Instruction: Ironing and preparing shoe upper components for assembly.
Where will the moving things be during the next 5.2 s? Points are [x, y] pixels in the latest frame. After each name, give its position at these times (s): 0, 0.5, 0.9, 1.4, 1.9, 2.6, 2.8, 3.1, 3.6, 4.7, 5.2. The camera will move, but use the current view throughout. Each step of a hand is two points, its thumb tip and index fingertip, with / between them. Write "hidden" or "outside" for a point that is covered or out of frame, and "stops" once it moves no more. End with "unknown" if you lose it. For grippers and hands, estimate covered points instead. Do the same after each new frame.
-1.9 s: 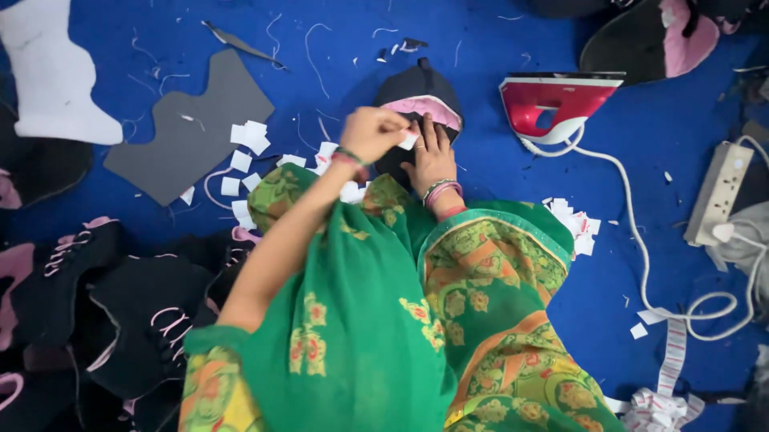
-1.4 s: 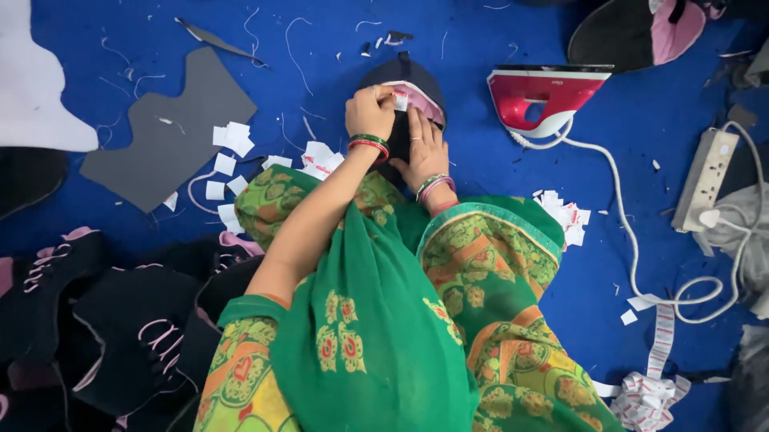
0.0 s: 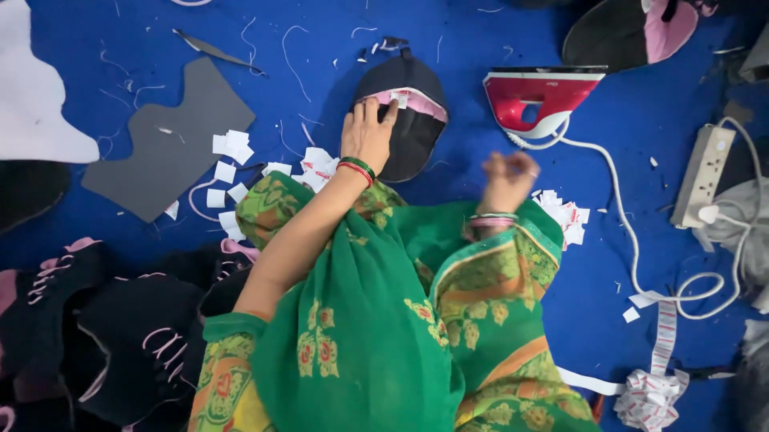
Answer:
red and white electric iron: [538, 102] [502, 100] [447, 131] [460, 137] [456, 129] [453, 121] [450, 120] [447, 116] [448, 105] [431, 109] [441, 112]
black shoe upper with pink lining: [401, 118] [401, 114] [401, 109] [402, 105] [395, 95] [404, 86] [404, 87] [402, 83] [405, 82] [398, 87] [404, 94]
small white label: [400, 100] [400, 98] [398, 98] [396, 97] [392, 84] [406, 72] [408, 71] [404, 67] hidden hidden hidden
left hand: [380, 132]/[394, 100] [384, 125]/[393, 101] [384, 126]/[394, 101] [377, 129]/[387, 104] [392, 121]/[392, 87] [396, 101]/[399, 69] [396, 96]/[401, 64] [395, 98]/[400, 65] [388, 102]/[401, 64] [383, 115]/[367, 61] [379, 123]/[368, 69]
right hand: [495, 154]/[518, 152] [510, 102]/[539, 82] [417, 134]/[422, 103] [442, 123]/[450, 90] [442, 115]/[453, 79] [436, 110]/[449, 70] [435, 110]/[449, 69] [433, 105]/[448, 65] [421, 94]/[431, 58] [414, 95]/[417, 63] [422, 107]/[427, 72]

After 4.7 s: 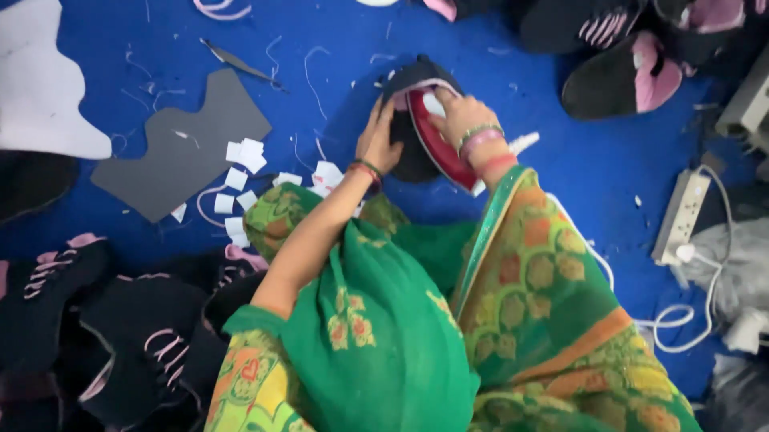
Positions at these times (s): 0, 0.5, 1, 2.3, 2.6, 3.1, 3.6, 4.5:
red and white electric iron: [447, 138] [458, 141] [452, 146] [460, 148] [452, 137] [446, 154] [489, 179] [510, 124]
black shoe upper with pink lining: [416, 118] [421, 124] [419, 127] [404, 129] [404, 125] [402, 128] [405, 128] [401, 142]
left hand: [399, 141]/[391, 92] [394, 148]/[390, 99] [396, 148]/[393, 100] [378, 140]/[380, 91] [378, 148]/[379, 99] [373, 150]/[378, 101] [364, 143]/[382, 114] [395, 99]/[403, 94]
right hand: [431, 125]/[436, 97] [440, 136]/[447, 105] [435, 129]/[443, 101] [435, 132]/[441, 114] [423, 124]/[421, 120] [425, 146]/[432, 124] [477, 173]/[473, 139] [501, 137]/[525, 130]

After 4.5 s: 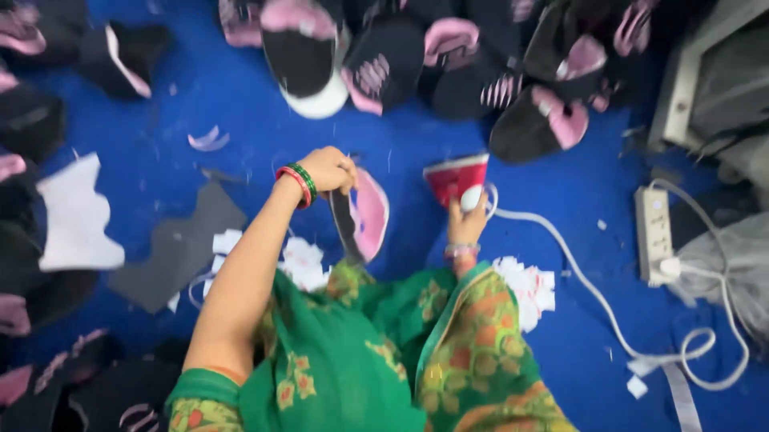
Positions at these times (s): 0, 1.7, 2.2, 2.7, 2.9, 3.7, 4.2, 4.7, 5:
red and white electric iron: [458, 182] hidden hidden hidden [461, 187] [501, 199] stops
black shoe upper with pink lining: hidden hidden outside outside outside [406, 214] stops
black shoe upper with pink lining: hidden outside [223, 209] stops
left hand: [346, 179]/[353, 173] outside outside outside outside [394, 278]/[412, 247] [385, 224]/[403, 214] [403, 237]/[412, 214] [415, 270]/[422, 233]

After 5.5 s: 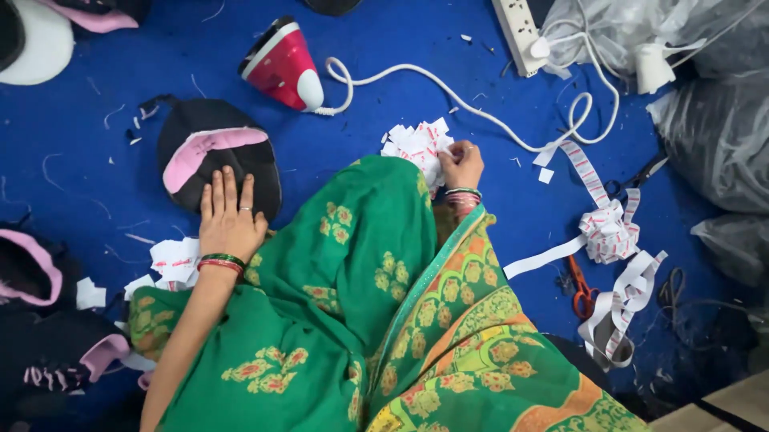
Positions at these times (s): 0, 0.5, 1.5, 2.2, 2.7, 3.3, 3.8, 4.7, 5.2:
black shoe upper with pink lining: [219, 158] [228, 169] [234, 170] [222, 185] [224, 178] [216, 174] [222, 167] [222, 171] [216, 164]
small white label: hidden [405, 139] [227, 169] [221, 167] [217, 165] [206, 162] [207, 157] [206, 158] [199, 150]
left hand: [259, 214]/[246, 174] [245, 215]/[249, 192] [224, 184]/[207, 176] [187, 189]/[187, 185] [205, 162]/[207, 158] [206, 183]/[187, 159] [220, 189]/[207, 166] [218, 187]/[202, 162] [212, 181]/[191, 155]
right hand: [440, 153]/[449, 148] [410, 141]/[414, 132] [249, 167]/[248, 159] [249, 191]/[222, 163] [249, 196]/[219, 170] [242, 187]/[213, 166] [247, 182]/[215, 159] [245, 179]/[212, 157] [317, 169]/[324, 149]

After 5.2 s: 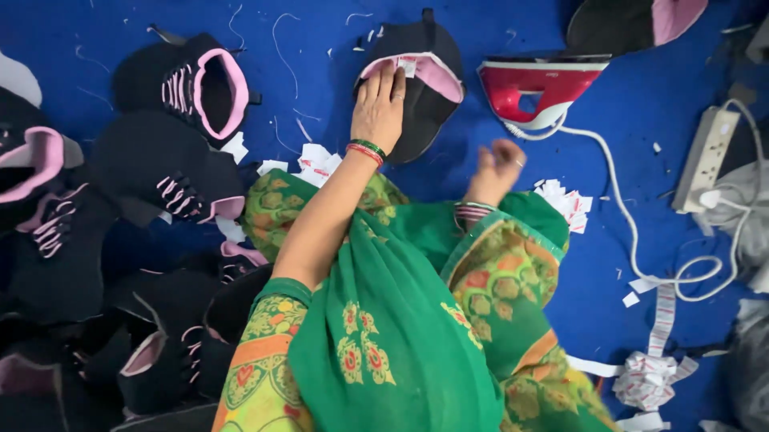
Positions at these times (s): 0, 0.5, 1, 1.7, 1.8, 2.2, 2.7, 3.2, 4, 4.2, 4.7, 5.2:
red and white electric iron: [538, 91] [507, 86] [449, 93] [439, 97] [442, 93] [449, 110] [437, 96] [450, 99] [540, 69] [553, 18] [529, 72] [453, 84]
black shoe upper with pink lining: [411, 89] [409, 83] [407, 79] [409, 77] [407, 75] [415, 79] [412, 81] [415, 83] [418, 81] [419, 80] [409, 69] [414, 74]
left hand: [396, 100]/[399, 68] [395, 97]/[397, 67] [394, 97]/[394, 65] [377, 104]/[380, 70] [378, 103]/[380, 66] [389, 104]/[384, 60] [390, 105]/[385, 61] [392, 110]/[386, 66] [394, 80]/[409, 51] [405, 74]/[414, 53] [389, 103]/[376, 53] [385, 111]/[383, 60]
right hand: [481, 146]/[502, 133] [508, 92]/[536, 62] [437, 78]/[434, 54] [444, 71]/[439, 40] [444, 72]/[438, 40] [451, 89]/[437, 66] [439, 70]/[429, 45] [440, 84]/[439, 64] [543, 70]/[566, 45] [554, 27]/[589, 21] [527, 65]/[555, 22] [427, 80]/[432, 45]

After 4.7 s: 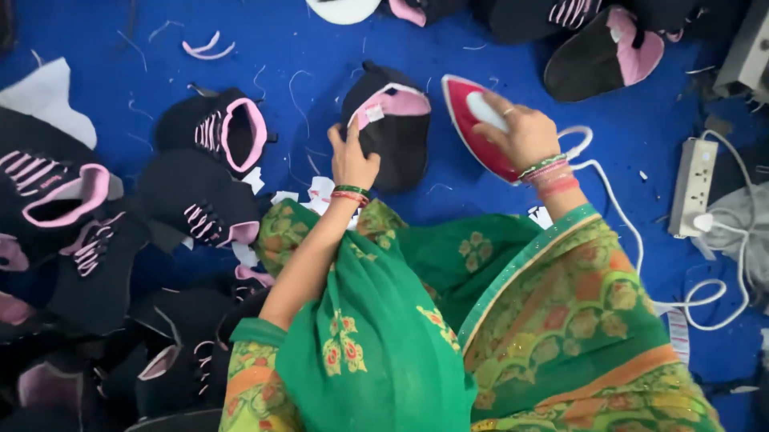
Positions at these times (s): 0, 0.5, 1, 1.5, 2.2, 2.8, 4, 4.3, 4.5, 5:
red and white electric iron: [484, 127] [420, 139] [453, 166] [527, 117] [506, 141] [530, 126] stops
black shoe upper with pink lining: [387, 126] [391, 131] [394, 138] [389, 150] outside hidden hidden hidden hidden hidden
black shoe upper with pink lining: [214, 130] [214, 130] [214, 130] [214, 130] [214, 130] [280, 102] [401, 159] [398, 162] [399, 154] [402, 156]
small white label: [374, 114] [374, 114] [374, 114] [388, 129] outside hidden hidden hidden hidden hidden
small white label: hidden hidden hidden hidden hidden hidden [349, 203] [360, 187] [381, 178] [393, 166]
left hand: [370, 156]/[355, 115] [366, 163]/[361, 121] [361, 158]/[366, 115] [360, 140]/[373, 125] [375, 90]/[362, 25] [250, 85]/[229, 41] [343, 201]/[347, 196] [353, 184]/[359, 176] [375, 171]/[381, 166] [388, 150]/[400, 143]
right hand: [482, 122]/[502, 85] [399, 136]/[401, 107] [427, 149]/[432, 126] [527, 123]/[552, 121] [491, 159]/[506, 153] [450, 193]/[449, 173] [400, 198]/[407, 161] [408, 187]/[418, 160] [397, 193]/[413, 150] [403, 189]/[410, 159]

